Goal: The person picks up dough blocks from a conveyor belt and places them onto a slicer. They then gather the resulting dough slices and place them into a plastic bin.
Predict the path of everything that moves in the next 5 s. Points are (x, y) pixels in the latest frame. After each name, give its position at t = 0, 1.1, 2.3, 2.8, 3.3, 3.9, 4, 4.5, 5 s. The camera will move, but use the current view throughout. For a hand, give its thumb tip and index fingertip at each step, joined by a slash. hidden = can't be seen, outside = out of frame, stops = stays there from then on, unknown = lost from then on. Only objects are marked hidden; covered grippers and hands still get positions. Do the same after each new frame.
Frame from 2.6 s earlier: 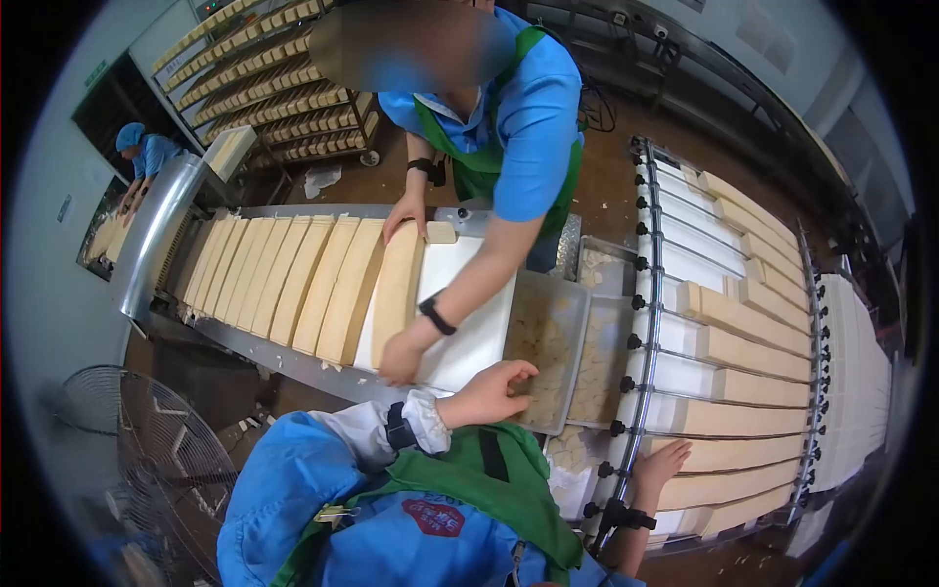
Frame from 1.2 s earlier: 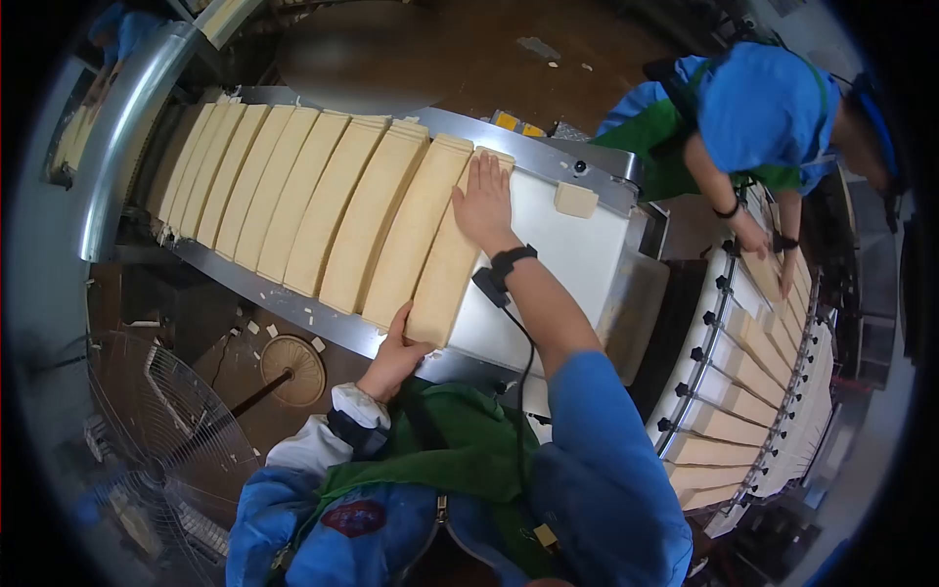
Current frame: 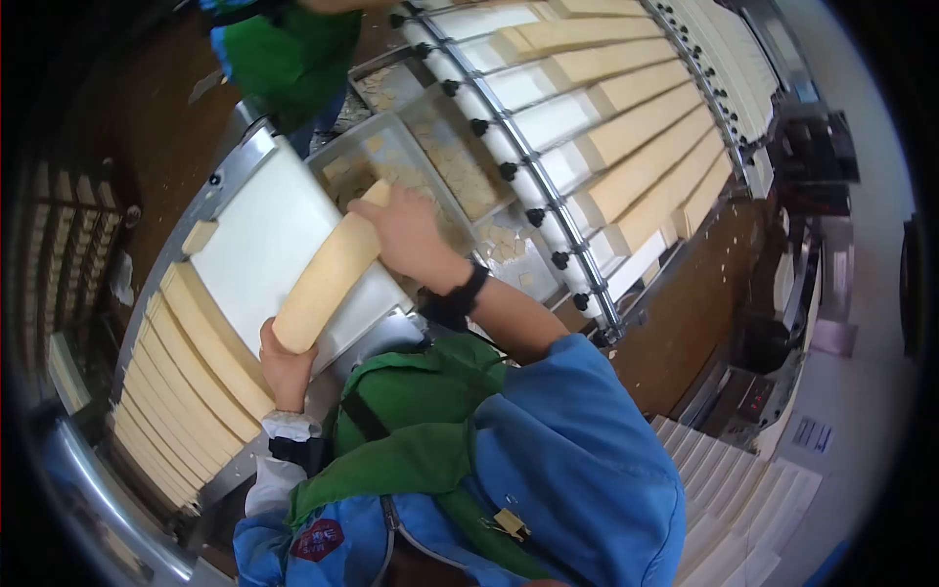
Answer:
long pale dough block: (330, 273) (546, 119) (585, 107) stops
long pale dough block: hidden (225, 337) (225, 337) (214, 354) (205, 377) (259, 321) (272, 307) (655, 278) (674, 281)
left hand: (314, 340)/(279, 315) (510, 141)/(476, 113) (353, 291)/(330, 269) (287, 400)/(254, 406) (270, 407)/(252, 394) (291, 376)/(254, 347) (295, 368)/(259, 343) (590, 347)/(576, 295) (646, 337)/(625, 300)
right hand: (383, 225)/(356, 202) (551, 136)/(566, 127) (562, 165)/(606, 136) (208, 325)/(188, 297) (174, 315)/(164, 285) (305, 268)/(289, 228) (312, 258)/(292, 238) (670, 262)/(674, 227) (667, 225)/(671, 216)

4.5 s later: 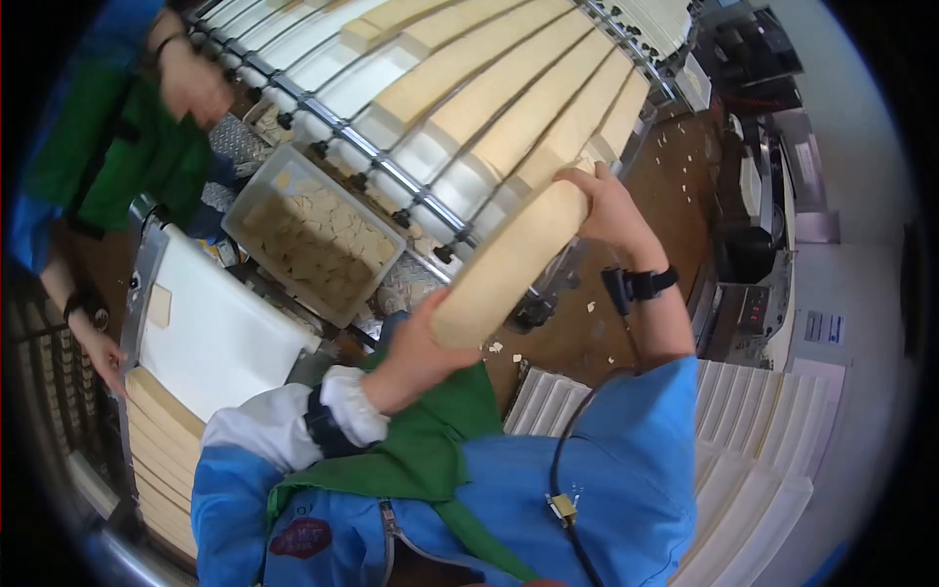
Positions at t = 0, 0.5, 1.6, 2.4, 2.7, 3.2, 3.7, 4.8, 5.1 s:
long pale dough block: (514, 261) (558, 247) (586, 197) (594, 164) stops
long pale dough block: hidden hidden hidden (183, 429) (183, 429) (197, 437) (196, 421) (331, 97) (355, 75)
small bunch of dough slices: hidden hidden (554, 243) (362, 242) hidden hidden hidden hidden hidden
left hand: (474, 353)/(453, 296) (559, 316)/(529, 277) (545, 254)/(527, 224) (326, 288)/(295, 263) (261, 411)/(239, 412) (249, 460)/(229, 463) (243, 453)/(226, 452) (297, 149)/(259, 116) (323, 90)/(286, 79)
right hand: (567, 220)/(558, 179) (572, 173)/(579, 160) (573, 234)/(569, 208) (498, 245)/(488, 201) (262, 340)/(232, 325) (151, 413)/(132, 391) (145, 386)/(133, 354) (386, 59)/(379, 39) (373, 58)/(387, 41)

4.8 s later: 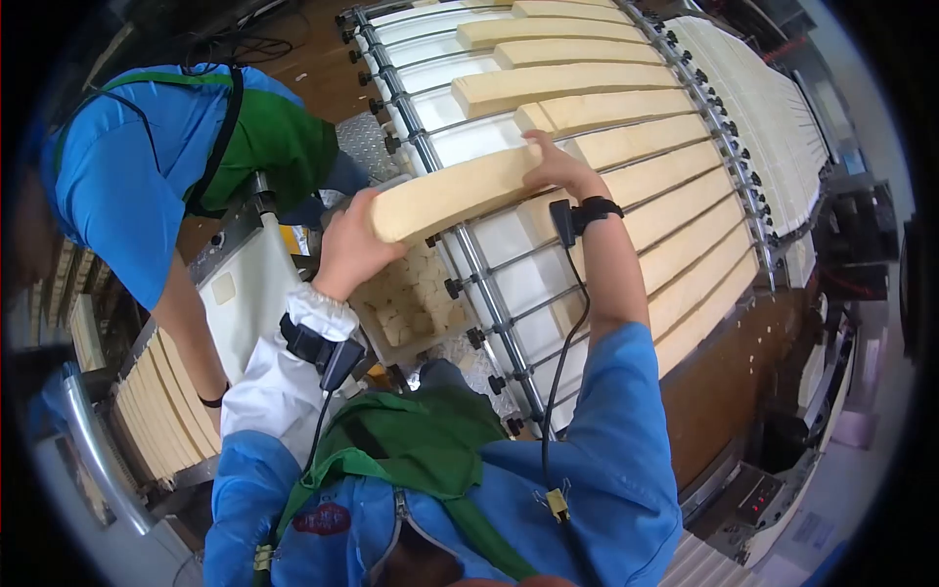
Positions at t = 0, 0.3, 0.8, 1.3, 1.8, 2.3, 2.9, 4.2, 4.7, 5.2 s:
long pale dough block: (455, 194) (484, 184) (517, 173) (532, 174) stops
long pale dough block: hidden (192, 385) (192, 385) (192, 385) (192, 385) (192, 385) (192, 385) (209, 377) (225, 383) (237, 370)
small bunch of dough slices: hidden hidden (433, 194) (386, 263) hidden hidden hidden hidden hidden hidden
left hand: (401, 247)/(378, 193) (446, 197)/(417, 160) (413, 202)/(393, 176) (374, 267)/(356, 228) (337, 339)/(313, 313) (327, 370)/(311, 350) (285, 395)/(274, 375) (245, 446)/(223, 440) (229, 440)/(220, 426) (229, 432)/(212, 411)
right hand: (520, 177)/(523, 146) (507, 177)/(528, 160) (435, 199)/(468, 171) (487, 241)/(532, 199) (481, 247)/(527, 205) (491, 240)/(538, 202) (444, 309)/(484, 279) (199, 449)/(180, 434) (176, 356)/(167, 328) (192, 323)/(192, 299)

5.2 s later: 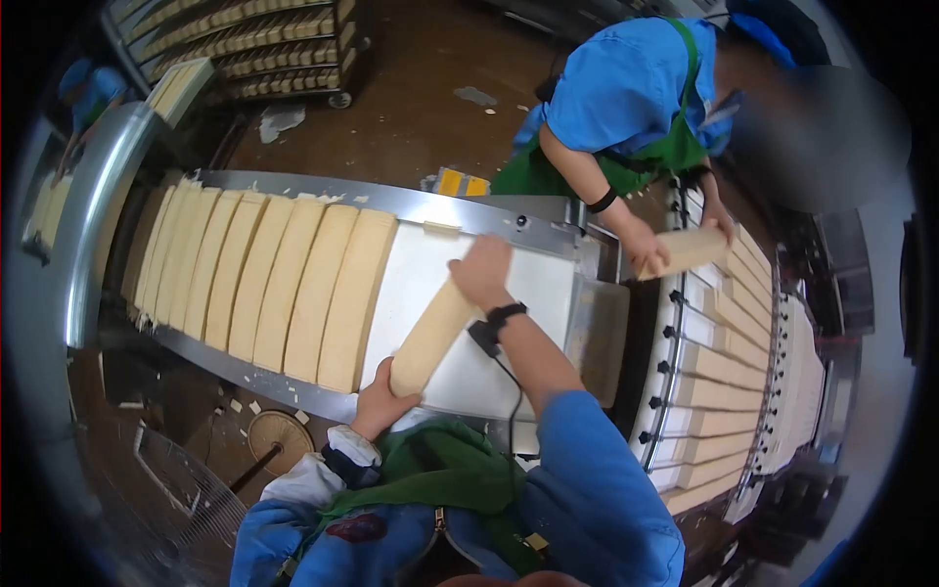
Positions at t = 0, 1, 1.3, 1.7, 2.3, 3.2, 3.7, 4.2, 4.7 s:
long pale dough block: (436, 335) (664, 428) (668, 425) (682, 426) (710, 430) stops
left hand: (417, 396)/(391, 355) (645, 448)/(662, 413) (680, 453)/(689, 418) (672, 431)/(673, 404) (667, 460)/(681, 444) (666, 456)/(671, 450) (665, 453)/(667, 448) (612, 416)/(608, 401) (531, 400)/(524, 393)
right hand: (456, 262)/(479, 246) (694, 444)/(707, 418) (694, 432)/(703, 413) (691, 443)/(696, 441) (699, 448)/(698, 444) (697, 446)/(698, 455) (681, 461)/(683, 456) (669, 453)/(679, 452) (664, 441)/(668, 446)

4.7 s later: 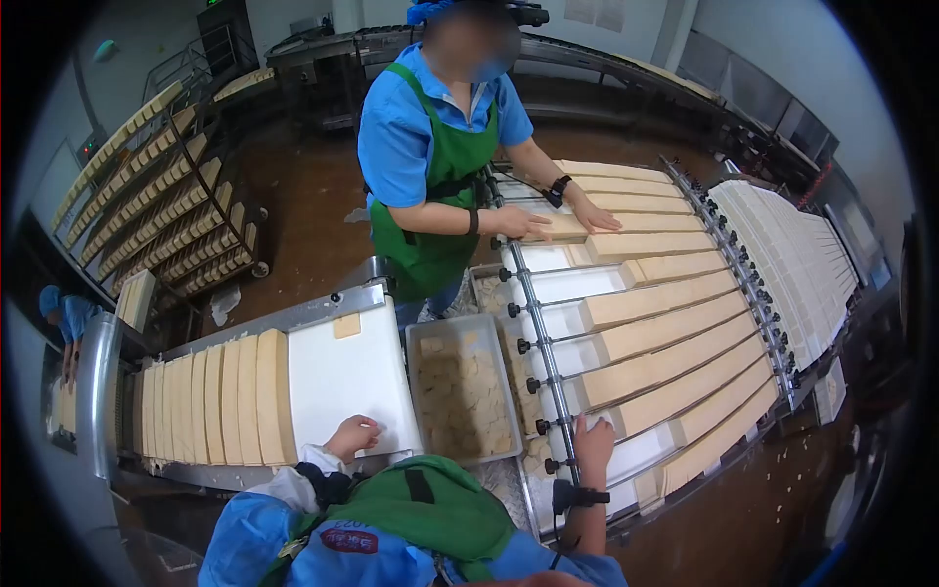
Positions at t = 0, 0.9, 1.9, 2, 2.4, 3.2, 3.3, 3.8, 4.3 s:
long pale dough block: (249, 399) (249, 399) (249, 399) (249, 399) (257, 406) (309, 399) (327, 398) (462, 415) (617, 468)
left hand: (378, 430)/(375, 427) (360, 441)/(358, 438) (265, 486)/(238, 472) (280, 485)/(254, 466) (281, 463)/(264, 444) (303, 452)/(280, 418) (305, 451)/(287, 416) (400, 441)/(402, 402) (576, 508)/(580, 477)
right hand: (580, 417)/(600, 420) (513, 399)/(525, 386) (272, 421)/(256, 398) (253, 414)/(243, 393) (252, 364)/(257, 338) (324, 351)/(351, 332) (349, 375)/(378, 348) (521, 421)/(524, 388) (657, 461)/(655, 429)

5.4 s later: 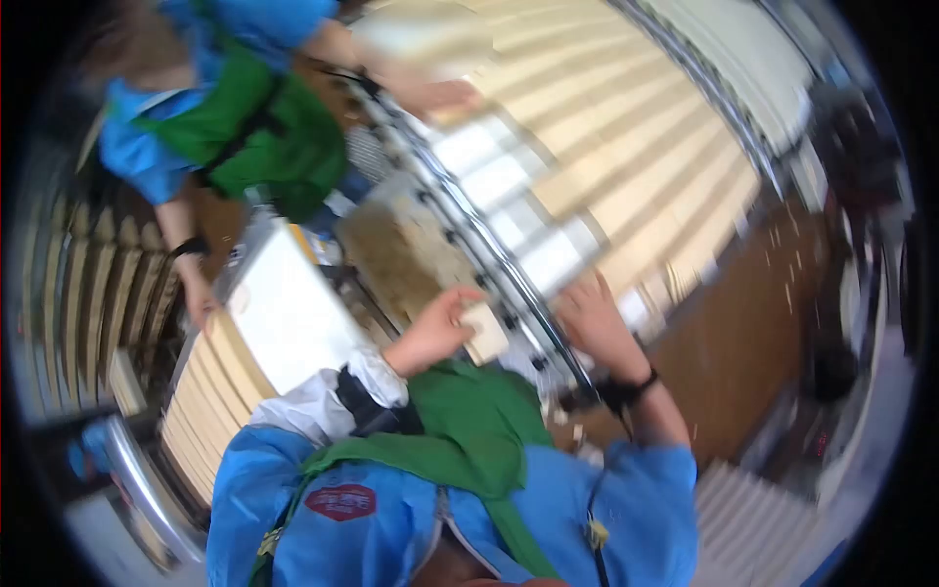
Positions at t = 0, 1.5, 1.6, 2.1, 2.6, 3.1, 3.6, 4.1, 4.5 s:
long pale dough block: hidden (241, 380) (241, 380) (241, 380) (248, 375) (259, 378) (286, 349) (321, 336) (439, 208)
small bunch of dough slices: (483, 332) (351, 334) (351, 334) hidden hidden hidden hidden hidden hidden
left hand: (472, 333)/(482, 299) (316, 411)/(317, 407) (320, 409)/(322, 404) (317, 420)/(300, 411) (289, 430)/(269, 423) (278, 430)/(266, 418) (292, 410)/(262, 387) (300, 383)/(278, 359) (386, 266)/(360, 226)
right hand: (566, 319)/(563, 314) (405, 317)/(395, 293) (423, 306)/(414, 279) (371, 325)/(354, 302) (228, 366)/(212, 347) (218, 355)/(209, 329) (258, 311)/(265, 263) (345, 305)/(326, 286) (508, 186)/(482, 145)

